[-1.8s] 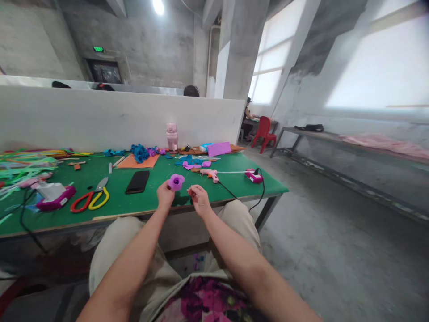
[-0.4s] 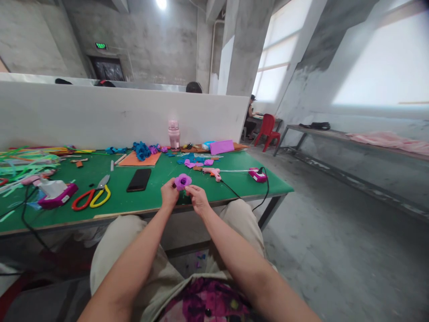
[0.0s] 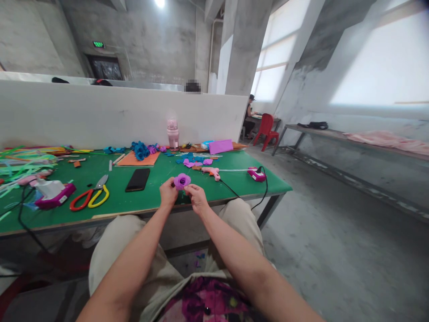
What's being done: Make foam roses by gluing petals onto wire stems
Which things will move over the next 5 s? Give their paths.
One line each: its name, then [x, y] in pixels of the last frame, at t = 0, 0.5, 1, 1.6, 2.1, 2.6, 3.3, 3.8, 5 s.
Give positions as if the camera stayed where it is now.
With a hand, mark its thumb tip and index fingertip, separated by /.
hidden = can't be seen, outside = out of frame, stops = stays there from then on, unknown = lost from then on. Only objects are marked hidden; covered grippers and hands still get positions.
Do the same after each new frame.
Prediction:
purple foam rose on wire stem: [182, 182] [181, 180] [183, 180] [180, 179] [177, 180] [180, 170] [183, 172] [184, 171] [190, 178]
left hand: [180, 184]/[180, 185] [179, 183]/[180, 184] [180, 183]/[180, 184] [178, 182]/[179, 182] [176, 182]/[178, 181] [183, 183]/[182, 182] [186, 183]/[184, 184] [186, 182]/[183, 184] [191, 189]/[187, 190]
right hand: [185, 187]/[187, 191] [184, 187]/[185, 188] [184, 186]/[186, 190] [188, 185]/[187, 189] [190, 185]/[191, 191] [200, 185]/[199, 193] [195, 174]/[194, 177] [201, 172]/[199, 174] [197, 178]/[195, 177]

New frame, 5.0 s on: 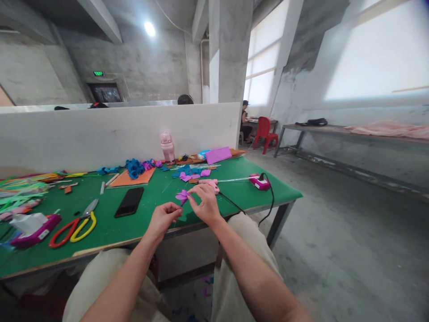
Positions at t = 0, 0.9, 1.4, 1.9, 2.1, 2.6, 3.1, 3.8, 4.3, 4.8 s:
purple foam rose on wire stem: [182, 197] [183, 197] [184, 197] [173, 192] [171, 195] [177, 202] [179, 203] [182, 206] [184, 211] [170, 197]
left hand: [185, 210]/[181, 211] [184, 210]/[182, 212] [184, 210]/[182, 212] [178, 203]/[177, 201] [177, 201]/[174, 197] [172, 206]/[177, 202] [173, 206]/[178, 201] [175, 208]/[182, 204] [179, 208]/[184, 206] [175, 202]/[174, 199]
right hand: [190, 196]/[187, 195] [189, 197]/[187, 197] [191, 196]/[189, 197] [196, 190]/[195, 192] [193, 192]/[191, 197] [195, 189]/[188, 193] [192, 193]/[187, 197] [188, 197]/[188, 198] [192, 192]/[184, 199] [179, 206]/[178, 199]

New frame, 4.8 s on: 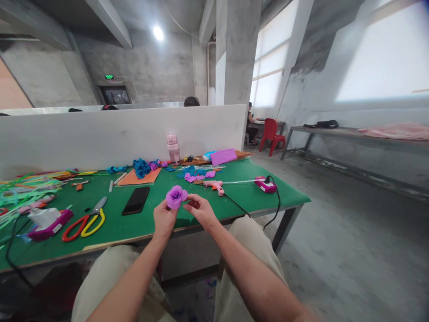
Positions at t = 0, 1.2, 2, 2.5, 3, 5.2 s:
purple foam rose on wire stem: [176, 197] [198, 194] [199, 210] [199, 215] [199, 215] hidden
red and yellow scissors: [88, 221] [95, 218] [117, 234] [150, 258] [152, 256] [174, 214]
left hand: [180, 202]/[179, 198] [95, 221]/[91, 221] unknown
right hand: [184, 205]/[183, 199] [195, 198]/[194, 194] [195, 210]/[193, 205] [193, 216]/[191, 212] [193, 216]/[191, 211] unknown

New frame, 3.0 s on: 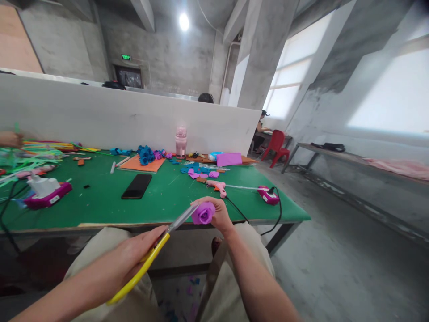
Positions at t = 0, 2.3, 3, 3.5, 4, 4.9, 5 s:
purple foam rose on wire stem: [203, 213] hidden [212, 191] [208, 191] stops
red and yellow scissors: [157, 246] [179, 207] [174, 191] [173, 192] [175, 191] [113, 188] [115, 189]
left hand: [156, 255]/[174, 228] [176, 215]/[176, 203] [173, 195]/[168, 192] [171, 187]/[166, 192] [171, 197]/[170, 190] [107, 191]/[102, 188] [117, 186]/[111, 186]

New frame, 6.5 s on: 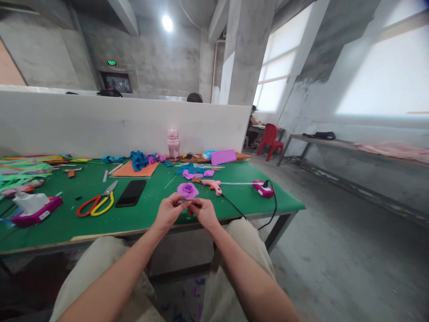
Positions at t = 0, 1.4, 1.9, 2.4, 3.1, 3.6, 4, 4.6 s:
purple foam rose on wire stem: [188, 191] [148, 145] [154, 156] [151, 162] stops
left hand: [190, 203]/[189, 202] [147, 154]/[147, 155] [147, 153]/[149, 155] unknown
right hand: [187, 204]/[186, 207] [175, 203]/[174, 209] [177, 204]/[175, 208] [179, 205]/[175, 210] [196, 175]/[191, 191] [187, 185]/[189, 174] unknown

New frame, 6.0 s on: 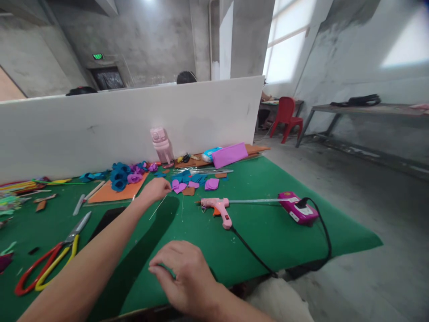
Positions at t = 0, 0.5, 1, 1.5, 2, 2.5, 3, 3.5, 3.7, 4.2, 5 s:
thin cut length of wire: [158, 207] [144, 191] [138, 190] hidden hidden hidden hidden hidden hidden hidden hidden
purple foam petal: [179, 188] [179, 188] [179, 188] [179, 188] [179, 188] [179, 188] [179, 188] [192, 184] [190, 184] [185, 183] [177, 182]
left hand: [167, 190]/[168, 192] [160, 206]/[156, 208] [154, 213]/[155, 213] [151, 208]/[152, 209] [157, 199]/[157, 200] [194, 177]/[197, 175] [193, 175]/[193, 175] [196, 177]/[198, 175] [196, 178]/[199, 178] [196, 181]/[198, 180] [199, 181]/[200, 182]
right hand: [153, 271]/[149, 275] [153, 266]/[148, 269] [146, 285]/[146, 280] [144, 290]/[148, 283] [144, 295]/[150, 285] [150, 283]/[155, 276] [147, 290]/[151, 284] [147, 293]/[150, 285] [146, 293]/[150, 285] [147, 293]/[150, 286] [148, 293]/[150, 289]

